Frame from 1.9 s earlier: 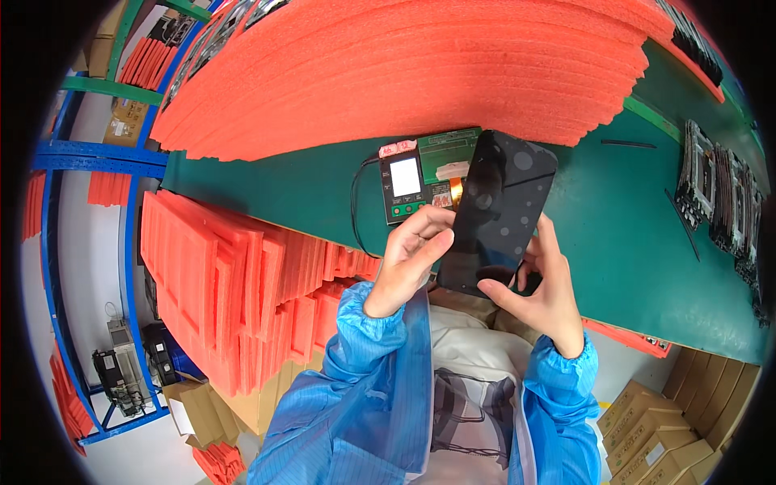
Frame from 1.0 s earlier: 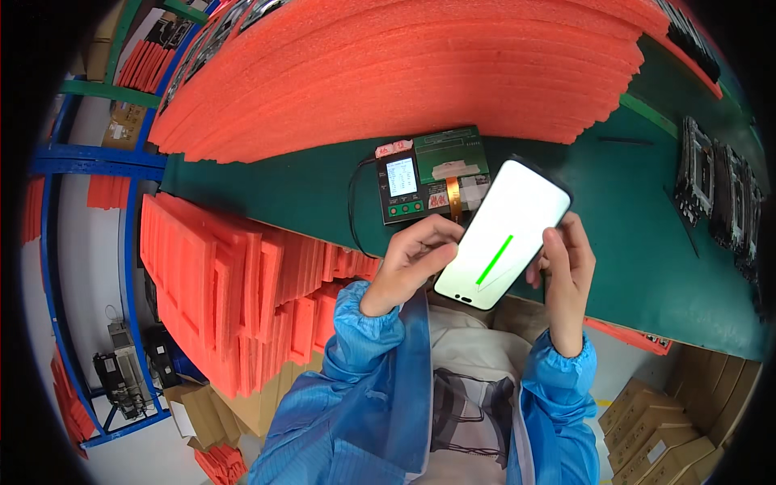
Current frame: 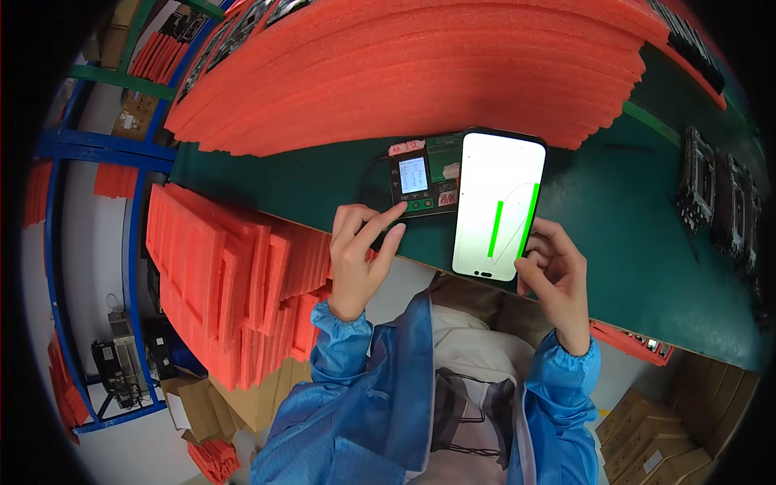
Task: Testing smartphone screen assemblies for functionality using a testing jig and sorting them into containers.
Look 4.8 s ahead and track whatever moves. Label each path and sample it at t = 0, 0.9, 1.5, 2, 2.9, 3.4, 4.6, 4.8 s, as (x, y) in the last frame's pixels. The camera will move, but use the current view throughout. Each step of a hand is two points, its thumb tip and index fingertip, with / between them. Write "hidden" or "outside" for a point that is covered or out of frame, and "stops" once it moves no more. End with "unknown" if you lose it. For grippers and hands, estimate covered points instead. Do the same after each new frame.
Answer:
smartphone screen assembly: (497, 206) (471, 294) (524, 278) hidden outside stops
left hand: (395, 230)/(397, 213) (473, 256)/(475, 247) (466, 245)/(468, 234) (427, 267)/(433, 260) (345, 262)/(351, 266) (529, 293)/(530, 294) (620, 319)/(633, 264) (623, 370)/(640, 334)
right hand: (520, 260)/(521, 221) (509, 291)/(505, 270) (540, 311)/(549, 306) unknown

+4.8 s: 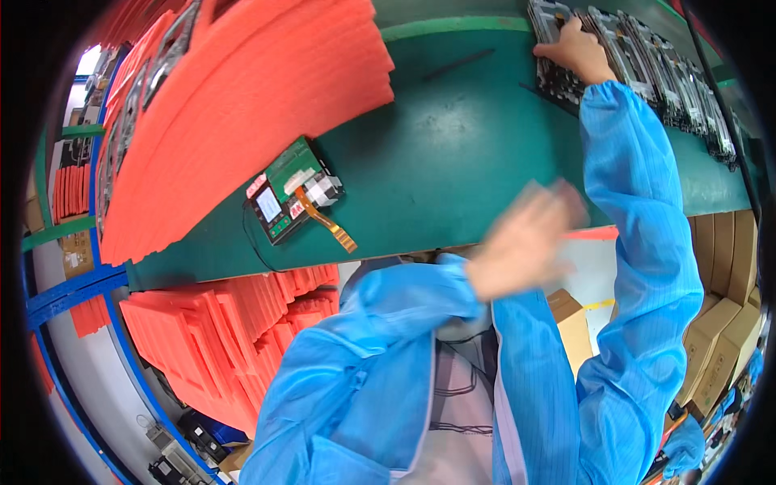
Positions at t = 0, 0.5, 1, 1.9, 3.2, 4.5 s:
stack of screen assemblies: (557, 42) (514, 33) (494, 168) (500, 198) (487, 128) (477, 112)
black plastic spudger: (548, 99) (548, 99) (548, 99) (548, 99) (549, 109) (564, 128)
left hand: (559, 273)/(560, 230) (482, 137)/(465, 103) (512, 252)/(486, 85) (533, 247)/(507, 124) (524, 156)/(494, 68) (512, 138)/(469, 55)
right hand: (535, 44)/(570, 24) (514, 50)/(525, 22) (474, 237)/(521, 127) (530, 218)/(539, 117) (564, 122)/(569, 103) (564, 124)/(567, 118)

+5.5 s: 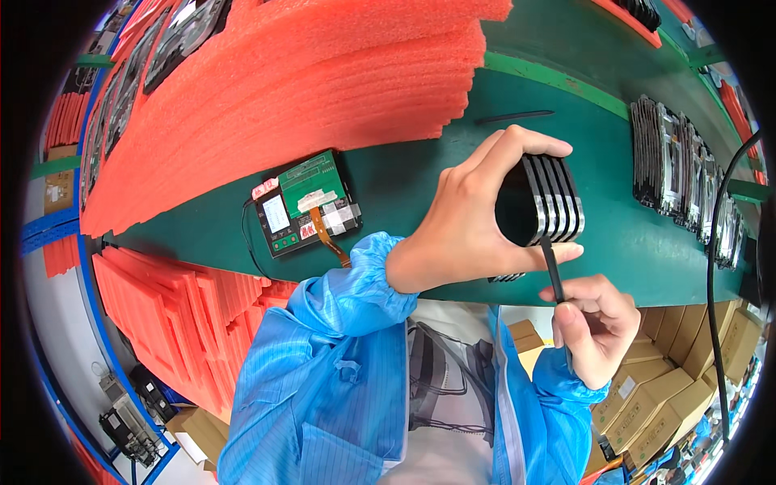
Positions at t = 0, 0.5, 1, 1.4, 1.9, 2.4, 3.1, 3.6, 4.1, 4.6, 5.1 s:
stack of screen assemblies: (543, 206) (519, 220) (509, 231) (503, 234) (501, 236) (506, 232) (507, 235) (515, 241) (535, 251) (524, 249) (500, 242)
black plastic spudger: (554, 276) (583, 286) (530, 272) (525, 267) (524, 266) (527, 265) (531, 265) (551, 274) (563, 270) (575, 266) (586, 262)
left hand: (562, 247)/(561, 149) (553, 218)/(542, 151) (534, 192)/(531, 164) (531, 182)/(511, 158) (528, 186)/(500, 156) (522, 144)/(538, 174) (535, 171)/(540, 176) (542, 171)/(543, 179) (562, 174)/(549, 173) (555, 177)/(542, 172) (531, 179)/(523, 183)
right hand: (554, 309)/(552, 295) (573, 292)/(570, 273) (492, 280)/(525, 223) (479, 285)/(518, 219) (477, 289)/(516, 220) (481, 286)/(519, 220) (497, 280)/(528, 226) (565, 263)/(561, 240) (564, 247)/(565, 232) (550, 267)/(551, 246) (597, 261)/(583, 243)

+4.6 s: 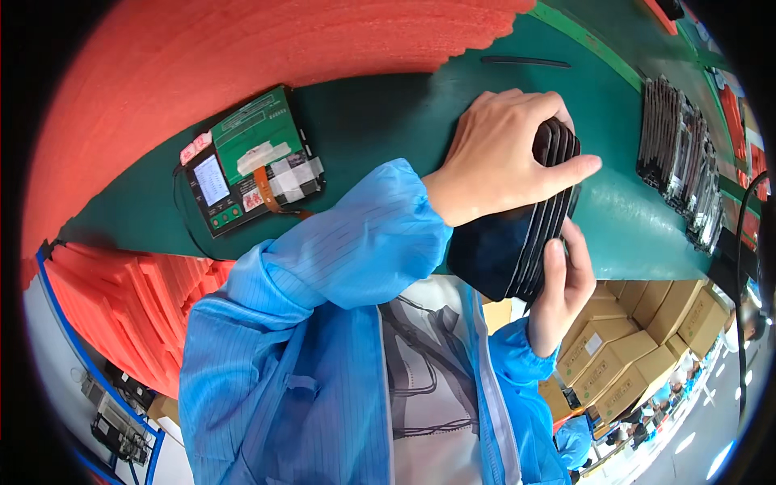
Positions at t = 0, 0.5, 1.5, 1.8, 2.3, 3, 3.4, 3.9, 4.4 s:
stack of screen assemblies: (527, 218) (505, 211) stops
black plastic spudger: (590, 250) (604, 248) (585, 230) (586, 230) (588, 226) (580, 248) (592, 236) (566, 275) (527, 281)
left hand: (578, 142)/(559, 132) (552, 139)/(537, 142) (551, 133)/(539, 138) (551, 133)/(539, 139) (551, 133)/(539, 139) (551, 129)/(539, 139) (546, 131)/(535, 142) (547, 151)/(537, 143) (555, 147)/(545, 139)
right hand: (554, 241)/(554, 215) (609, 243)/(596, 220) (578, 209)/(555, 200) (572, 204)/(549, 200) (573, 208)/(548, 205) (562, 229)/(536, 228) (593, 231)/(569, 225) (562, 280)/(566, 237) (479, 305)/(521, 231)

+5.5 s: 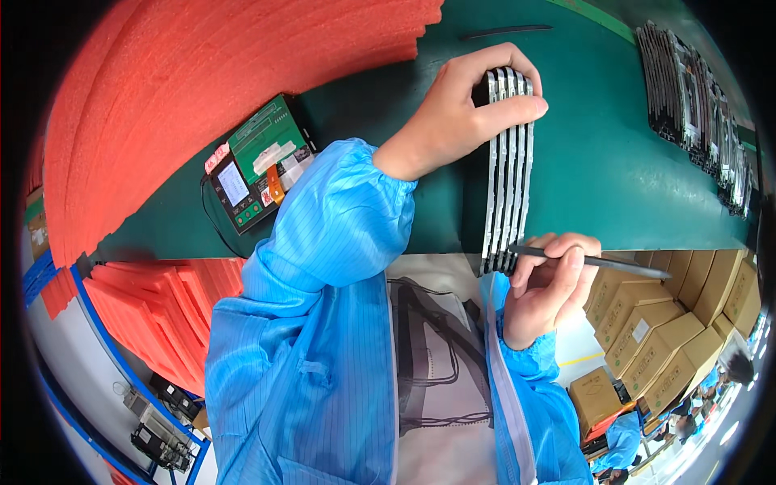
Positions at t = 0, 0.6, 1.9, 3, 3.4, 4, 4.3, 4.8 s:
black plastic spudger: (590, 261) (591, 261) (595, 265) (589, 274) (591, 269) (540, 296) (525, 303) (514, 308)
right hand: (581, 248)/(551, 245) (584, 246)/(554, 246) (587, 251)/(558, 248) (586, 256)/(555, 255) (584, 250)/(553, 251) (546, 323)/(540, 292) (517, 331)/(526, 285) (520, 339)/(518, 292)

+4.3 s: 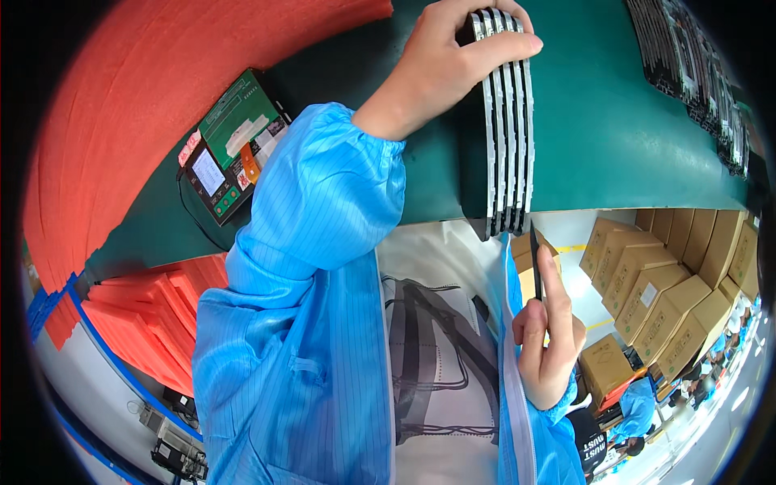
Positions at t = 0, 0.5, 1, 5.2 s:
black plastic spudger: (537, 269) (526, 275) (529, 258) (600, 196)
right hand: (530, 301)/(536, 248) (535, 309)/(529, 256) (540, 308)/(536, 250) (522, 207)/(547, 189)

